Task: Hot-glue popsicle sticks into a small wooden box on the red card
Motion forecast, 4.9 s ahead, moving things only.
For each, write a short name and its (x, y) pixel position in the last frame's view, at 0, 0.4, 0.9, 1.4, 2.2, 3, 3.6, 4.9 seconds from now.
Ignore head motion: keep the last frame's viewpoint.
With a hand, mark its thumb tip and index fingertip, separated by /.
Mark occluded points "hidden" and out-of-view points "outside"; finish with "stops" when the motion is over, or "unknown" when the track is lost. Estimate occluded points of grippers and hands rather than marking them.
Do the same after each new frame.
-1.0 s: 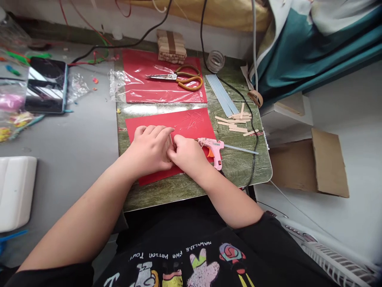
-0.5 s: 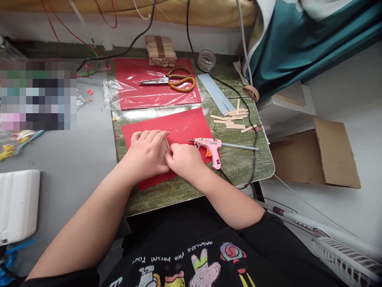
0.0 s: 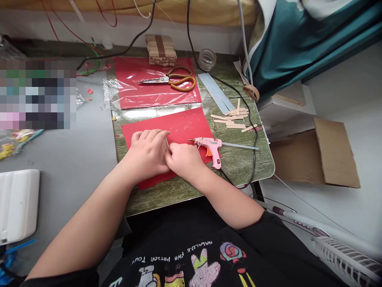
popsicle stick box: (165, 147) (166, 147) (166, 151) (166, 153) (163, 154) (162, 154) (162, 154) (159, 156)
left hand: (169, 160)/(171, 134) (170, 160)/(173, 135) (169, 160)/(172, 135) (168, 160)/(172, 135) (166, 162)/(168, 135) (167, 163)/(166, 135) (166, 163)/(166, 135) (161, 166)/(162, 138)
right hand: (167, 150)/(172, 156) (168, 153)/(171, 155) (170, 157)/(174, 163) (173, 158)/(175, 163) (170, 156)/(174, 159) (171, 156)/(170, 156) (168, 155)/(170, 157) (167, 156)/(166, 154)

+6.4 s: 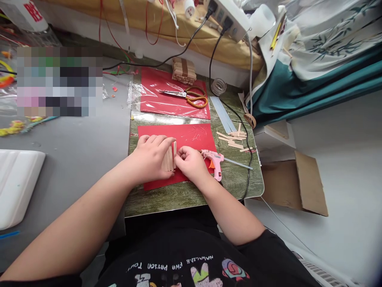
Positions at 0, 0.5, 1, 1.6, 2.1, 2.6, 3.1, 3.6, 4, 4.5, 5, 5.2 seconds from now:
short wooden stick piece: (175, 149) (174, 151) (174, 151) (174, 151) (173, 151) (173, 152) (174, 151) (174, 154) stops
right hand: (177, 158)/(179, 160) (174, 159)/(177, 162) (174, 160)/(178, 162) (174, 160)/(178, 162) (173, 160)/(177, 162) (172, 160)/(175, 161) (174, 159)/(176, 161) (171, 157)/(174, 160) (177, 159)/(181, 165) (174, 167)/(180, 173) (172, 165)/(176, 173) (174, 166)/(176, 173)

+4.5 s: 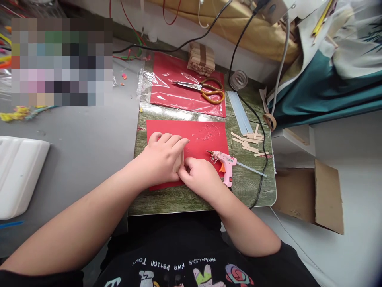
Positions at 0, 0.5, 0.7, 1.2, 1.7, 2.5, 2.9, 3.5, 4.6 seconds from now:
short wooden stick piece: (183, 157) (183, 156) (183, 156) (183, 155) (183, 154) (183, 151) (184, 149) (184, 158) (181, 160)
left hand: (180, 166)/(188, 143) (180, 166)/(188, 142) (180, 166)/(187, 142) (180, 166)/(189, 141) (180, 167)/(189, 141) (182, 168)/(191, 140) (181, 167)/(191, 140) (183, 170)/(189, 139) (177, 173)/(188, 140)
right hand: (183, 167)/(188, 175) (181, 165)/(184, 175) (182, 166)/(184, 173) (183, 167)/(183, 172) (183, 168)/(183, 172) (179, 146)/(181, 150) (182, 151)/(186, 156) (225, 173)/(229, 175) (212, 169)/(197, 154)

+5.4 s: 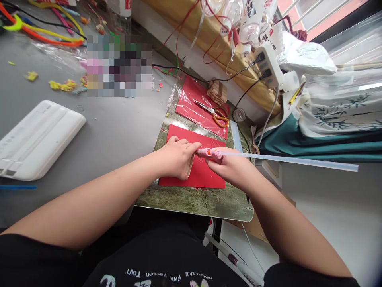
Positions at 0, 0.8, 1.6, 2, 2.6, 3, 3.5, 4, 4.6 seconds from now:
right hand: (210, 160)/(199, 156) (208, 160)/(206, 162) (209, 161)/(210, 164) (208, 164)/(204, 165) (207, 160)/(211, 162) (207, 163)/(212, 165) stops

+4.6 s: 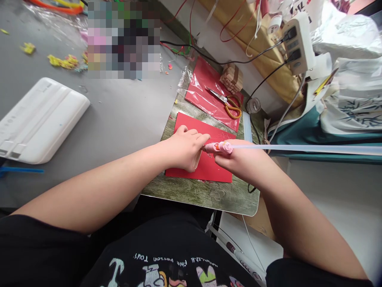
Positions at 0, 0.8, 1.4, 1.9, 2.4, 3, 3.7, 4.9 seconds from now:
pink hot glue gun: (221, 147) (220, 151) (218, 155) (217, 159) (219, 156) (219, 156) (219, 157) (215, 165)
right hand: (220, 155)/(220, 158) (218, 159)/(216, 161) (217, 164)/(216, 166) (215, 167)/(212, 169) (219, 163)/(222, 168) (219, 164)/(220, 167) (218, 165)/(216, 168) (214, 173)/(207, 175)

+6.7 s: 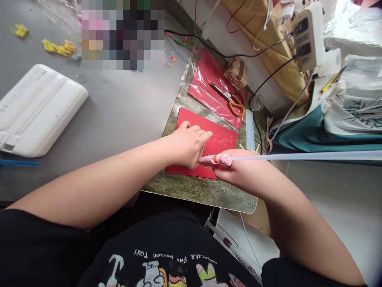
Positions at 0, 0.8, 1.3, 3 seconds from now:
pink hot glue gun: (219, 159) (219, 160) (225, 153) hidden
right hand: (216, 167)/(213, 171) (217, 169)/(208, 171) (224, 163)/(208, 157) unknown

